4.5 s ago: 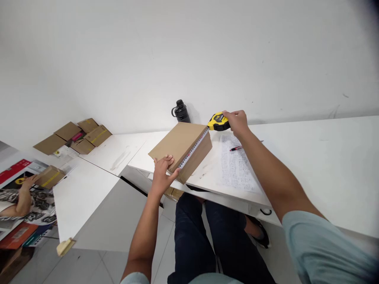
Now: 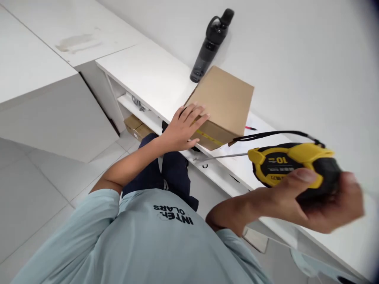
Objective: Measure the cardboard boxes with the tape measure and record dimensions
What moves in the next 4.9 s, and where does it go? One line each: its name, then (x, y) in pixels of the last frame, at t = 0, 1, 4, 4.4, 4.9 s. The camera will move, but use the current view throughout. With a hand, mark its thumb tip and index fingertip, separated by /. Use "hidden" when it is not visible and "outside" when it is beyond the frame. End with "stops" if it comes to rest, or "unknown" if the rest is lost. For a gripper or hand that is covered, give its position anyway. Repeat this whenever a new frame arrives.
brown cardboard box with yellow tape: (220, 106) (220, 108) (224, 98) stops
yellow and black tape measure: (293, 170) (308, 171) (302, 104) (248, 120) (246, 122)
left hand: (199, 138)/(211, 113) (184, 129)/(186, 122) (211, 129)/(216, 124) stops
right hand: (308, 177)/(355, 169) (324, 183)/outside (298, 107)/(330, 100) (246, 118)/(262, 118) (241, 125)/(263, 118)

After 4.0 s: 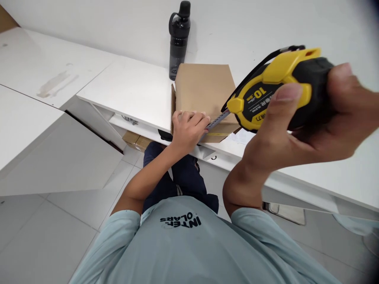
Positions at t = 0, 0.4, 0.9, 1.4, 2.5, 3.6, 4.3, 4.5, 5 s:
brown cardboard box with yellow tape: (204, 99) (203, 98) (204, 96) (203, 100) (206, 96) (193, 75) stops
yellow and black tape measure: (281, 93) (235, 116) (235, 119) (235, 122) (318, 121) (303, 112) stops
red and black pen: (245, 102) (245, 102) (245, 102) (245, 102) (245, 102) (245, 102) (266, 102) (276, 103) (277, 109)
left hand: (205, 127)/(208, 120) (207, 126)/(206, 119) (207, 127)/(206, 119) (207, 130)/(204, 119) (200, 109)/(201, 109) (187, 162)/(190, 147) (234, 106)/(226, 98) (236, 105)/(229, 96) unknown
right hand: (279, 95)/(311, 75) (233, 114)/(249, 107) (231, 121)/(249, 110) (232, 121)/(250, 113) (349, 113)/(341, 120) (250, 97)/(252, 90) (255, 97)/(257, 101) (270, 95)/(262, 98) (259, 108)/(257, 114)

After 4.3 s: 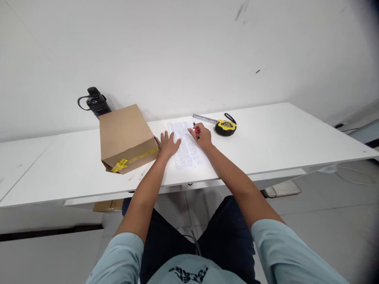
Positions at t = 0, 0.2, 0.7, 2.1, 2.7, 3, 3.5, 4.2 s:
red and black pen: (197, 131) (203, 129) (207, 133) stops
right hand: (190, 127)/(194, 128) (198, 123)/(196, 124) (198, 134)/(200, 138) (197, 129)/(199, 138) stops

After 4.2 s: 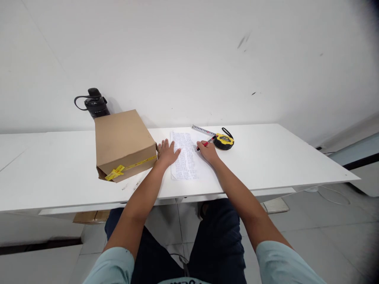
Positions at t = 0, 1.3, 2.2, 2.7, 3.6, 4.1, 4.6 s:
yellow and black tape measure: (224, 141) (224, 141) (224, 141) (224, 141) (219, 141) (173, 120) (151, 135)
red and black pen: (205, 144) (206, 143) (207, 144) (201, 148) (190, 154) stops
right hand: (197, 141)/(198, 150) (199, 140)/(199, 148) (200, 141)/(202, 149) (197, 143)/(195, 143) (211, 143)/(222, 138) (183, 112)/(190, 117) (145, 127)/(150, 124)

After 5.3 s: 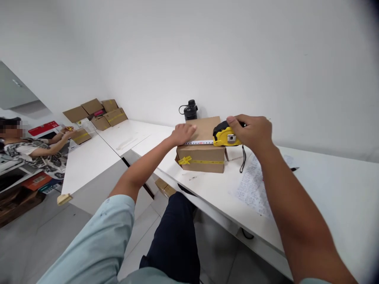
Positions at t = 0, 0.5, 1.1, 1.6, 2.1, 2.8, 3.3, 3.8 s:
brown cardboard box with yellow tape: (201, 146) (201, 144) (201, 144) (201, 150) (201, 157) (198, 164) (208, 176) (215, 172)
yellow and black tape measure: (228, 134) (255, 130) (242, 132) (241, 132) (265, 125) (262, 122) (229, 140) (289, 131)
left hand: (195, 128)/(194, 128) (194, 136)/(196, 134) (197, 133)/(193, 129) unknown
right hand: (226, 116)/(229, 124) (252, 107)/(251, 122) (242, 112)/(244, 127) (240, 113)/(241, 124) (258, 110)/(261, 116) (251, 106)/(261, 117) (223, 121)/(230, 131) (291, 108)/(292, 120)

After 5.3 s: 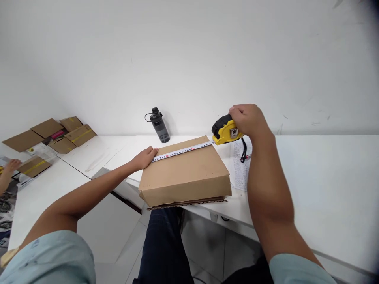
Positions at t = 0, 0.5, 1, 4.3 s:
brown cardboard box with yellow tape: (185, 172) (185, 173) (185, 174) (164, 157)
yellow and black tape measure: (227, 130) (222, 131) (238, 137) (245, 125)
left hand: (158, 147)/(153, 156) (159, 147)/(154, 156) (135, 138)/(152, 151) (125, 129)/(133, 136)
right hand: (232, 113)/(240, 118) (229, 113)/(236, 120) (254, 106)/(266, 129) (274, 97)/(281, 119)

